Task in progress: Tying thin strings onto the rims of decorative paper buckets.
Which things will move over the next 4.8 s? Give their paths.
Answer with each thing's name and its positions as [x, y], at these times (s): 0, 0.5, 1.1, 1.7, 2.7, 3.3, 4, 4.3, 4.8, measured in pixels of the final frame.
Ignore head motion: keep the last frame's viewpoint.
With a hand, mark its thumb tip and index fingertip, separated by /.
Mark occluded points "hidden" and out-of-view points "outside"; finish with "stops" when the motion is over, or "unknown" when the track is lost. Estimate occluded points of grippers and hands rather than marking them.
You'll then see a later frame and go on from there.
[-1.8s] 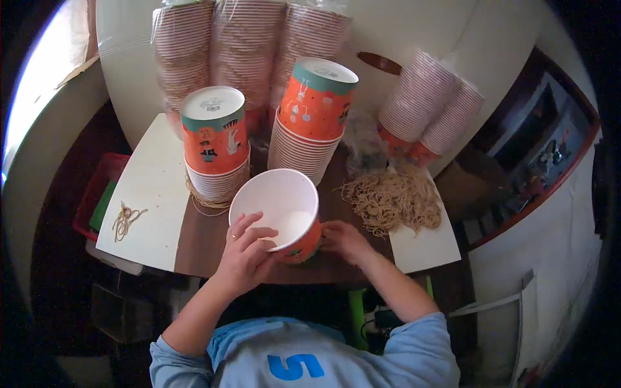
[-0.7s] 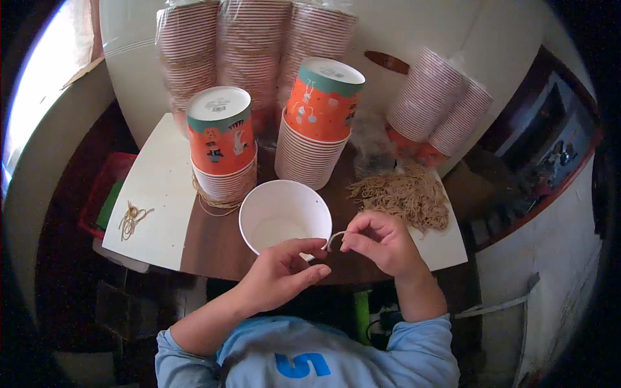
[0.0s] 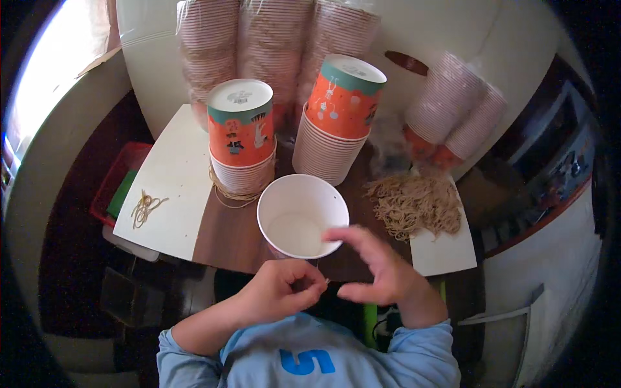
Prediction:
thin tan string: [322, 277] [308, 295] [302, 282] [323, 263] [323, 266] [261, 266] [276, 260] stops
left hand: [321, 291]/[323, 289] [301, 306]/[301, 301] [286, 292]/[292, 283] [254, 251]/[253, 241] [260, 250]/[260, 246] [246, 283]/[249, 283] [273, 296]/[276, 276] [270, 305]/[275, 273] [270, 306]/[269, 267]
right hand: [339, 289]/[330, 236] [314, 303]/[307, 290] [307, 287]/[308, 280] [277, 234]/[276, 234] [271, 240]/[269, 239] [302, 277]/[296, 267] [284, 279]/[275, 269] [281, 278]/[277, 270] [277, 284]/[275, 274]

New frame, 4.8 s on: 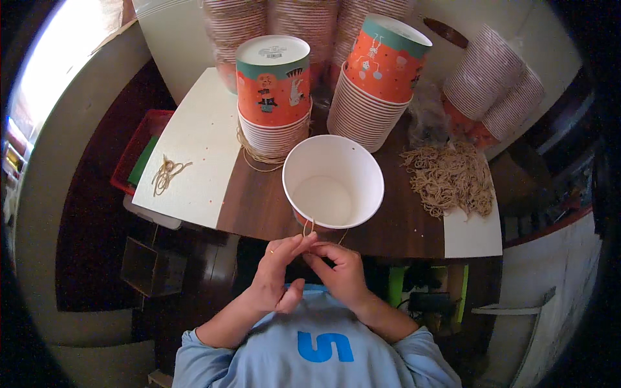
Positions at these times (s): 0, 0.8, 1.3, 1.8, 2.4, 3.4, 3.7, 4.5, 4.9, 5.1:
orange and teal paper bucket: [332, 184] [332, 184] [332, 184] [326, 182] [305, 177] [304, 177] [305, 176] [286, 177] stops
thin tan string: [309, 229] [311, 237] [306, 237] [298, 230] [295, 229] [293, 228] [293, 228] [299, 229] [298, 241] [300, 254]
left hand: [298, 281]/[301, 238] [305, 266]/[315, 243] [308, 261]/[303, 248] [294, 241]/[294, 241] [292, 243]/[293, 241] [289, 241]/[289, 235] [288, 246]/[286, 242] [285, 239]/[288, 238] [288, 259]/[295, 256] [295, 277]/[301, 275]
right hand: [308, 256]/[305, 246] [309, 259]/[308, 254] [319, 253]/[317, 246] [308, 236]/[309, 229] [302, 237]/[292, 232] [303, 234]/[293, 232] [299, 230]/[288, 227] [318, 220]/[324, 218] [307, 245]/[303, 234] [305, 240]/[300, 233]

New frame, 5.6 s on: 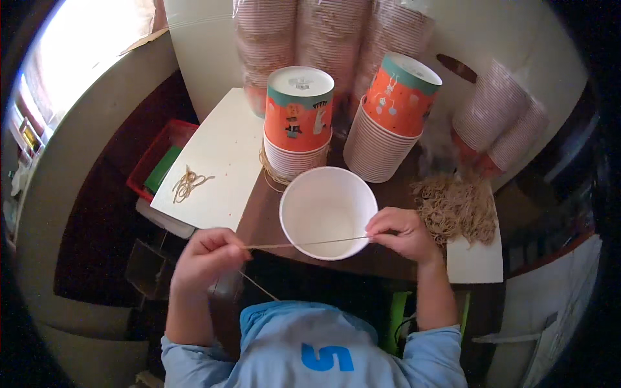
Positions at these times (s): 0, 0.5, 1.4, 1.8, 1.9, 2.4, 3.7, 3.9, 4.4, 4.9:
orange and teal paper bucket: [328, 213] [360, 203] [360, 203] [360, 203] [360, 203] [360, 203] [359, 205] [359, 205] [361, 206] [360, 217]
thin tan string: [296, 243] [354, 233] [336, 260] [341, 251] [340, 249] [349, 251] [340, 233] [340, 234] [342, 235] [369, 249]
left hand: [237, 250]/[240, 255] [305, 245]/[320, 259] [315, 279]/[319, 283] [320, 252]/[327, 259] [319, 247]/[328, 257] [326, 252]/[328, 259] [312, 189]/[317, 181] [313, 189]/[317, 180] [315, 192]/[321, 185] [314, 230]/[313, 235]
right hand: [371, 239]/[372, 234] [329, 276]/[334, 218] [337, 279]/[337, 238] [334, 259]/[333, 251] [336, 256]/[336, 249] [339, 257]/[341, 250] [331, 187]/[333, 189] [331, 188]/[332, 189] [328, 188]/[330, 191] [343, 217]/[338, 215]

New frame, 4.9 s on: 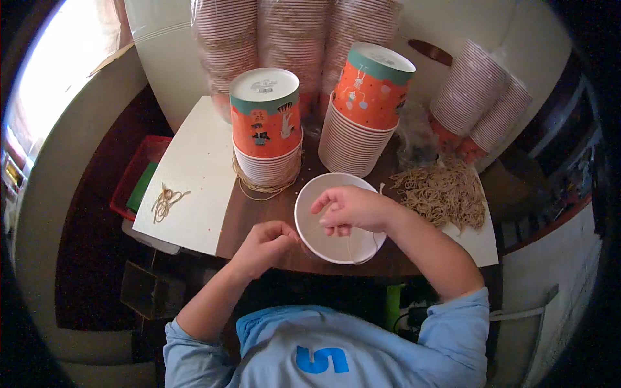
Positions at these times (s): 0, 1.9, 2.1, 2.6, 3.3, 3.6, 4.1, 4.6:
orange and teal paper bucket: [340, 219] [329, 229] [330, 228] [330, 227] [334, 220] [328, 225] [327, 229] [326, 235]
thin tan string: [352, 252] [313, 272] [315, 270] [314, 268] [310, 273] [308, 272] [320, 268] [306, 268]
left hand: [293, 238]/[293, 243] [297, 290]/[299, 279] [285, 289]/[285, 288] [312, 283]/[303, 268] [279, 307]/[281, 311] [301, 288]/[303, 290] [299, 264]/[305, 271] [304, 277]/[305, 270]
right hand: [321, 222]/[316, 220] [335, 281]/[338, 272] [339, 277]/[341, 269] [340, 279]/[340, 268] [343, 265]/[357, 253] [335, 275]/[352, 264] [335, 266]/[338, 262] [325, 241]/[330, 229]

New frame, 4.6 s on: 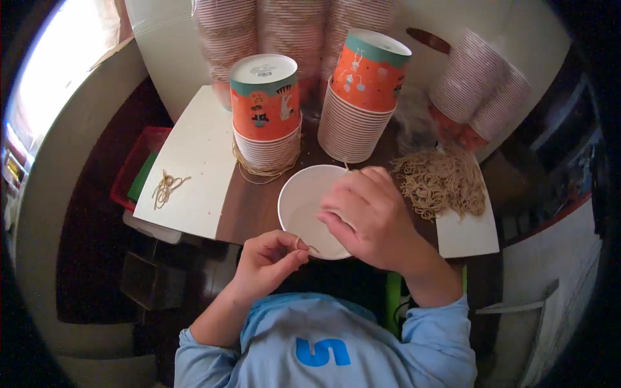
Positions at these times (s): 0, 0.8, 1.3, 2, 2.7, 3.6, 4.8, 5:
orange and teal paper bucket: [324, 211] [324, 211] [302, 197] [278, 195] [278, 196] [277, 196] [272, 200] [269, 200]
thin tan string: [306, 245] [298, 257] [293, 244] [278, 233] [277, 232] [280, 232] [275, 240] [272, 241]
left hand: [303, 256]/[305, 249] [291, 264]/[288, 256] [294, 256]/[290, 252] [287, 258]/[282, 254] [284, 260]/[279, 254] [285, 260]/[283, 251] [274, 253]/[275, 248] [273, 253]/[275, 248]
right hand: [324, 216]/[329, 203] [310, 281]/[310, 274] [306, 252]/[302, 242] [314, 248]/[315, 236] [301, 245]/[301, 240] [298, 248]/[291, 249] [298, 243]/[300, 236] [298, 247]/[299, 238]

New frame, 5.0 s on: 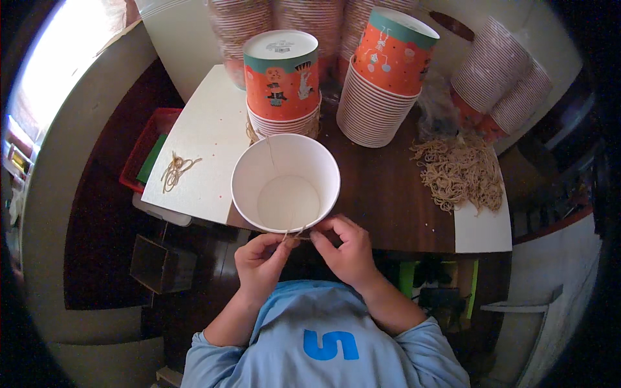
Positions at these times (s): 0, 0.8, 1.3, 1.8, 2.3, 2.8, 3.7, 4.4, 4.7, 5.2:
orange and teal paper bucket: [285, 184] [286, 184] [286, 185] [283, 195] [296, 193] [244, 54] [283, 71] stops
thin tan string: [287, 228] [287, 228] [279, 230] [277, 244] [291, 203] [310, 146] hidden hidden hidden hidden
orange and teal paper bucket: [394, 51] [394, 51] [394, 51] [394, 51] [394, 51] [394, 51] [394, 50] outside [442, 74] [341, 194]
left hand: [288, 241]/[291, 236] [290, 245]/[295, 241] [286, 261]/[284, 256] [235, 236]/[242, 241] [289, 267]/[285, 261] [232, 134]/[179, 82] [290, 159]/[259, 133] [292, 160]/[262, 134] [284, 157]/[258, 131] [298, 182]/[307, 157]
right hand: [315, 236]/[316, 226] [309, 238]/[310, 234] [303, 259]/[301, 242] [304, 248]/[306, 244] [314, 145]/[316, 135] [340, 103]/[343, 41] [387, 62]/[407, 35] [476, 1]/outside [500, 114]/[480, 98] [419, 176]/[418, 177]

